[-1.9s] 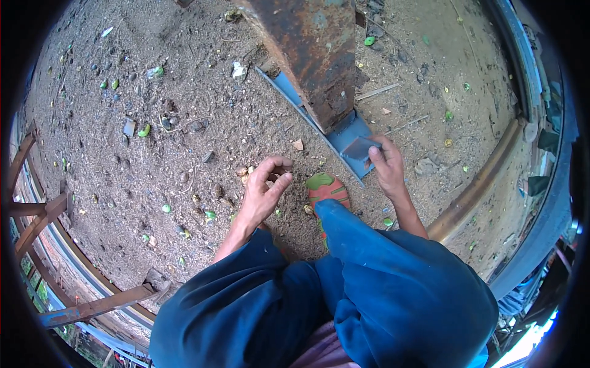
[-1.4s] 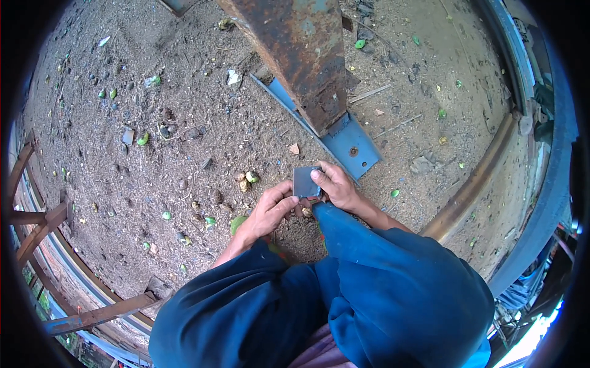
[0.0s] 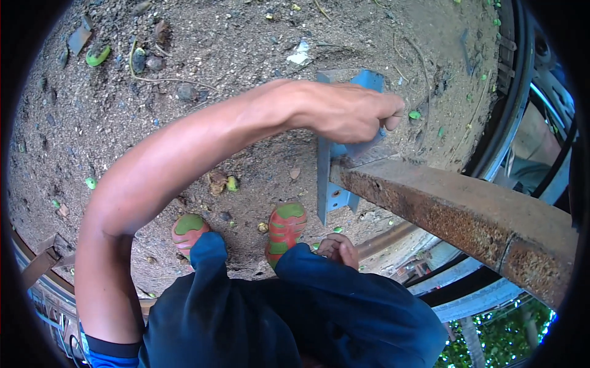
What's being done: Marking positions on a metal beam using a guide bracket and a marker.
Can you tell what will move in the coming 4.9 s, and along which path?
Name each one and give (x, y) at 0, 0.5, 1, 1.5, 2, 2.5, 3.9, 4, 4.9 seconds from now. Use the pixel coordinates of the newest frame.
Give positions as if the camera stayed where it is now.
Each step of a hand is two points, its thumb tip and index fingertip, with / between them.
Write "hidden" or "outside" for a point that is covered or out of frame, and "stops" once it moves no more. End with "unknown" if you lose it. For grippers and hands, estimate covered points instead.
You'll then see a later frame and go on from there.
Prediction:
left hand: (367, 129)/(381, 126) (357, 140)/(373, 133) (352, 126)/(375, 116) (350, 141)/(371, 136) (356, 143)/(382, 142) (349, 144)/(376, 140) (344, 142)/(364, 136) (344, 142)/(362, 136) (336, 145)/(351, 138)
right hand: (344, 244)/(329, 236) (326, 238)/(318, 233) (317, 236)/(313, 228) (314, 233)/(310, 226) (311, 230)/(308, 225) (319, 226)/(316, 221) (345, 194)/(394, 156) (340, 193)/(388, 154) (387, 184)/(391, 147)

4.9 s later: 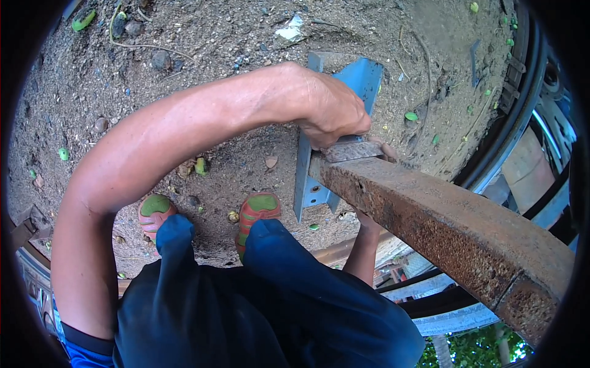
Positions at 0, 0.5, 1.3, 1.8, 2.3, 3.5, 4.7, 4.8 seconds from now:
right hand: (371, 185)/(382, 146) (393, 155)/(375, 142) (380, 148)/(369, 136) (382, 147)/(370, 137) (388, 151)/(374, 139) (391, 150)/(374, 139) (382, 153)/(367, 147) (385, 154)/(370, 147)

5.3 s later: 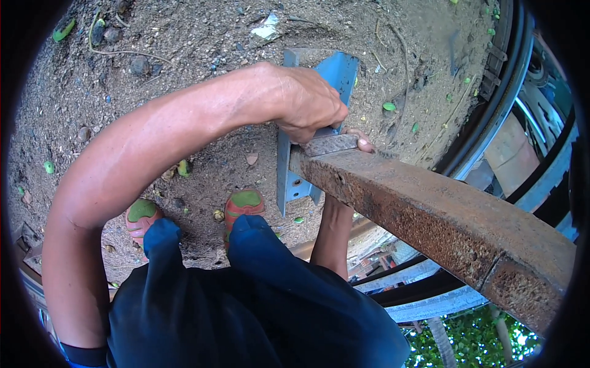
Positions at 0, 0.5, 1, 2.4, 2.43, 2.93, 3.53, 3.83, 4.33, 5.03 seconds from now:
small square metal plate: (326, 132) (316, 143) (342, 187) outside (258, 366) (313, 164) (312, 163) (309, 165) (310, 164) (307, 160)
left hand: (299, 130)/(325, 124) (292, 130)/(322, 123) (304, 118)/(346, 94) (281, 153)/(333, 131) (286, 142)/(339, 121) (302, 116)/(331, 111) (303, 128)/(334, 128) (302, 125)/(332, 125) (299, 123)/(334, 123) (298, 128)/(329, 124)
right hand: (361, 144)/(347, 137) (366, 139)/(351, 126) (352, 178)/(350, 171) (297, 197)/(301, 183) (299, 200)/(303, 187) (310, 203)/(311, 194) (298, 194)/(299, 184) (295, 195)/(296, 186) (293, 192)/(294, 183) (291, 188)/(293, 179)

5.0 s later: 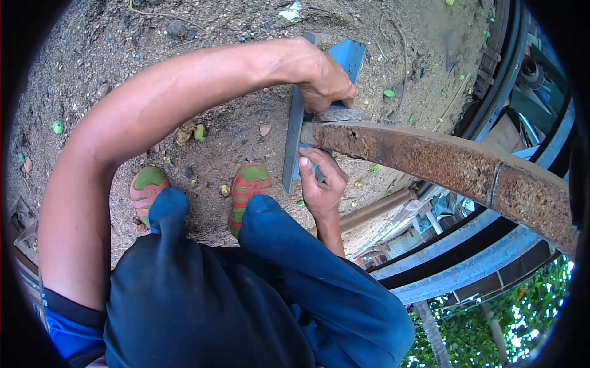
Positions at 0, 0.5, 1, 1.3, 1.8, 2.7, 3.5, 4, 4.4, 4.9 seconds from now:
small square metal plate: (336, 105) (333, 107) (326, 119) (321, 148) (321, 148) (309, 44) hidden hidden (340, 114) (345, 93)
left hand: (311, 104)/(338, 104) (307, 104)/(340, 103) (310, 103)/(346, 100) (292, 99)/(357, 83) (258, 50)/(301, 17) (321, 76)/(334, 57) (321, 103)/(331, 102) (328, 100)/(322, 98) (339, 96)/(335, 94) (359, 66)/(357, 66)
right hand: (303, 159)/(304, 150) (397, 159)/(404, 148) (448, 146)/(416, 124) (456, 146)/(441, 113) (455, 143)/(445, 109) (428, 158)/(405, 127) (424, 156)/(406, 133) (426, 159)/(411, 137) (430, 158)/(410, 137) (376, 92)/(369, 87)

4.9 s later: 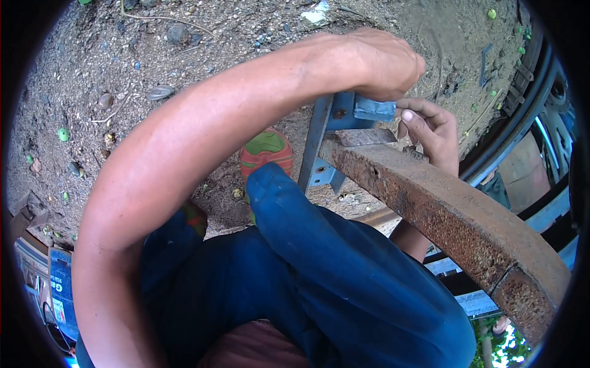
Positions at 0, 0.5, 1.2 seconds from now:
small square metal plate: (374, 109) (375, 121) (363, 121)
left hand: (395, 85)/(391, 82) (364, 103)/(366, 97) (333, 120)/(353, 108)
right hand: (409, 116)/(402, 108) (384, 113)/(386, 100) (371, 120)/(365, 113)

